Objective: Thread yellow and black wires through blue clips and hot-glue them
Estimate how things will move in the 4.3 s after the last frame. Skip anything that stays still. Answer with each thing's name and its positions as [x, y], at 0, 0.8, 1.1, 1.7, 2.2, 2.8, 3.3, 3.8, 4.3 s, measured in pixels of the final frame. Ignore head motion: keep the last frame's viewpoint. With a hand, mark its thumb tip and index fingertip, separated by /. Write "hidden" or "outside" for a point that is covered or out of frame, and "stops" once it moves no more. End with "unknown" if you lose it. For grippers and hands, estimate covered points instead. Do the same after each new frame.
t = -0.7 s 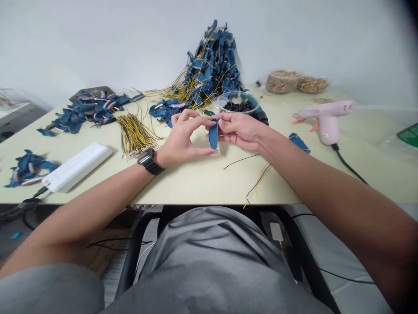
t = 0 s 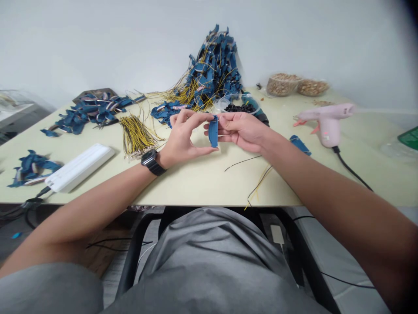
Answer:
blue clip with yellow and black wires: [214, 133] [213, 134] [211, 129] [212, 122] [216, 124] [210, 133] [206, 135] [204, 132] [201, 130]
left hand: [222, 155]/[214, 120] [221, 156]/[214, 123] [223, 149]/[211, 119] [222, 138]/[204, 107] [212, 128]/[204, 137] [202, 119]/[206, 130] [199, 127]/[213, 130] [196, 126]/[208, 135] [186, 123]/[210, 127]
right hand: [212, 122]/[215, 123] [214, 131]/[218, 127] [210, 115]/[209, 120] [211, 126]/[210, 118] [218, 126]/[211, 121] [205, 133]/[212, 129] [207, 134]/[211, 133] [200, 131]/[206, 130] [347, 160]/[363, 171]

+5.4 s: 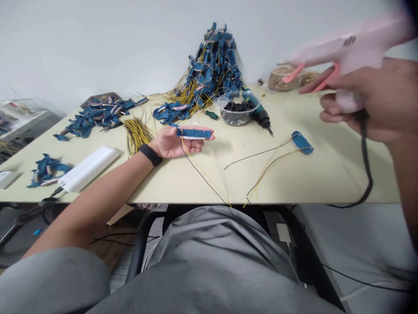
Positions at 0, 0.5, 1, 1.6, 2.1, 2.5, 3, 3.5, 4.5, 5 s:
blue clip with yellow and black wires: [195, 133] [198, 134] [200, 138] [203, 142] stops
pink hot glue gun: [356, 52] [244, 90] [231, 113] stops
right hand: [317, 82]/[321, 90] [227, 117]/[236, 119] [215, 137]/[227, 134] [217, 137]/[228, 137] [220, 137]/[230, 139] [217, 139]/[232, 139] [215, 141]/[233, 136] [217, 141]/[237, 139] [222, 140]/[241, 139] [225, 140]/[241, 137]

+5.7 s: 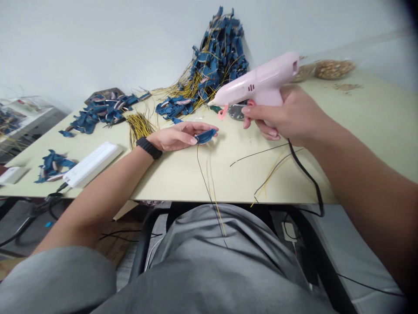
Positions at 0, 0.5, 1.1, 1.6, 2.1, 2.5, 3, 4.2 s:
pink hot glue gun: [261, 82] [252, 92] [241, 103] [239, 108] [242, 106] [246, 97] [249, 97] [255, 89]
left hand: [197, 146]/[215, 131] [206, 156]/[216, 135] [259, 58]/[266, 52] unknown
right hand: [235, 113]/[247, 117] [236, 117]/[240, 121] [230, 126]/[238, 128] [229, 125]/[238, 126] [229, 124]/[242, 124] [231, 122]/[239, 123] [239, 124]/[240, 126] [235, 119]/[245, 117]

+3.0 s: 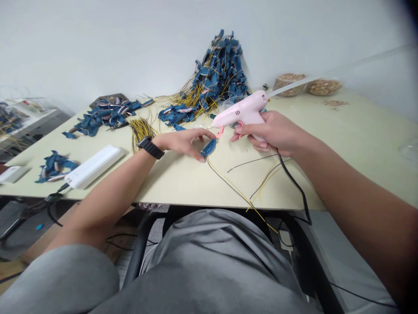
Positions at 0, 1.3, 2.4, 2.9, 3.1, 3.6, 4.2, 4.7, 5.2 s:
blue clip with yellow and black wires: [209, 148] [211, 147] [201, 145] [203, 147] stops
pink hot glue gun: [246, 110] [251, 103] [239, 118] [232, 124] [230, 124] stops
left hand: [203, 165]/[215, 142] [203, 164]/[223, 145] [190, 162]/[210, 146] [190, 159]/[211, 145] [190, 158]/[213, 146] [193, 158]/[209, 148] [191, 156]/[212, 144] [188, 155]/[210, 148] [190, 155]/[210, 148]
right hand: [236, 133]/[237, 136] [233, 129]/[242, 127] [220, 142]/[236, 141] [216, 146]/[225, 147] [215, 146]/[226, 148] [212, 147]/[228, 149] [214, 147]/[229, 153] [212, 149]/[226, 150] [210, 150]/[226, 149]

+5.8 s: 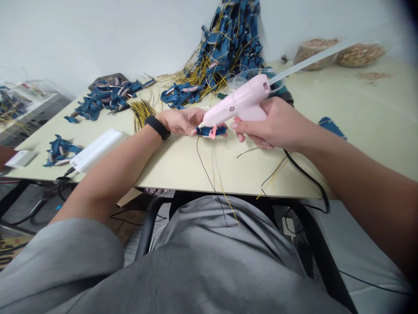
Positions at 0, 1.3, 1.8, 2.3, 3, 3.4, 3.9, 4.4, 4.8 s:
right hand: [221, 128]/[236, 130] [221, 130]/[238, 132] [221, 129]/[242, 131] [229, 129]/[245, 133] [228, 130]/[244, 134] [231, 129]/[244, 135] [227, 131]/[245, 134] stops

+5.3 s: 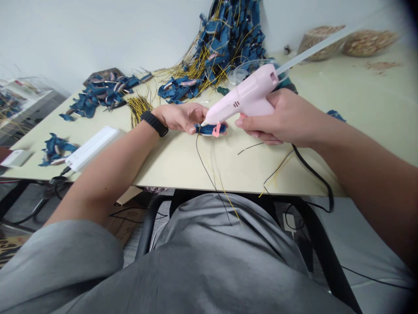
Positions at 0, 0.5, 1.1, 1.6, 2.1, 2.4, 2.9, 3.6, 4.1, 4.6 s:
pink hot glue gun: [246, 94] [246, 95] [247, 94] [246, 94] [248, 92] [248, 93] [246, 94] [249, 94] [254, 94] [256, 96]
right hand: [227, 127]/[248, 127] [230, 127]/[246, 128] [227, 126]/[239, 131] [230, 124]/[237, 132] [229, 123]/[239, 130] [229, 124]/[239, 131] [230, 125]/[239, 131] [229, 126]/[244, 133] [241, 127]/[248, 134] [242, 127]/[251, 133]

